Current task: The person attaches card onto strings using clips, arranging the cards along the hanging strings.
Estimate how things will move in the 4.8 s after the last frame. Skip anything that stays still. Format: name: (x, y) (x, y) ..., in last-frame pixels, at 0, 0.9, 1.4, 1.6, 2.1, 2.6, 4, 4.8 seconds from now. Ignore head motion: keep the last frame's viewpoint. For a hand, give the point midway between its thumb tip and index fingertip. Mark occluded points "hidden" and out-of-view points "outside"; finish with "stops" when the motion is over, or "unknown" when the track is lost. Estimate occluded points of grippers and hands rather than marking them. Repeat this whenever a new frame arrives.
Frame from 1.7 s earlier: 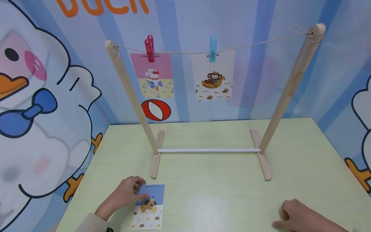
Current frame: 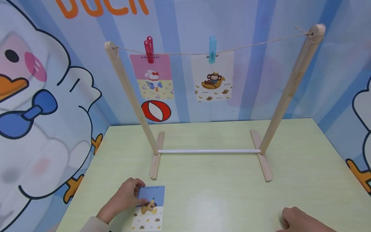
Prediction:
blue and white dog card: (149, 209) (148, 209) (148, 209) (148, 209) (146, 209) (146, 208) (154, 194) (162, 186)
light blue clothespin: hidden hidden hidden hidden hidden (279, 226) (278, 216) (277, 208)
left hand: (149, 187) (149, 187) (149, 186) (149, 186) (147, 185) (146, 183) (152, 170) (159, 163)
right hand: (271, 221) (270, 219) (269, 215) (270, 218) (271, 213) (272, 209) (271, 199) (271, 192)

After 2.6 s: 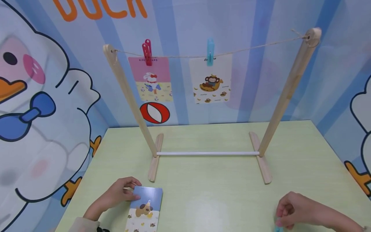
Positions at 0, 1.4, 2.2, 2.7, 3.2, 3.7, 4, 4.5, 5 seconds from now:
blue and white dog card: (144, 211) (153, 196) (160, 188) (167, 183) (175, 177) (183, 171) (188, 167) (196, 163) (200, 160)
light blue clothespin: (278, 229) (276, 219) (275, 211) (275, 205) (274, 199) (275, 192) (276, 189) (278, 184) (278, 179)
left hand: (145, 185) (151, 172) (157, 165) (162, 161) (168, 155) (176, 149) (179, 146) (186, 141) (190, 139)
right hand: (271, 212) (270, 201) (270, 194) (270, 189) (268, 183) (269, 177) (270, 176) (272, 170) (272, 166)

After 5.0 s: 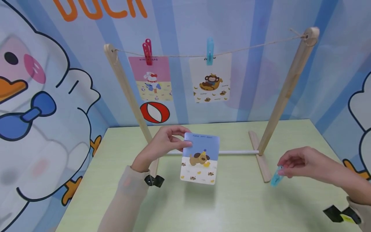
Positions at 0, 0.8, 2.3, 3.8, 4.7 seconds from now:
blue and white dog card: (200, 159) (211, 151) (234, 124) (258, 99) (264, 87)
light blue clothespin: (277, 177) (280, 169) (284, 140) (292, 96) (287, 49)
left hand: (190, 138) (200, 130) (219, 105) (238, 82) (242, 72)
right hand: (272, 164) (272, 157) (278, 130) (289, 86) (287, 44)

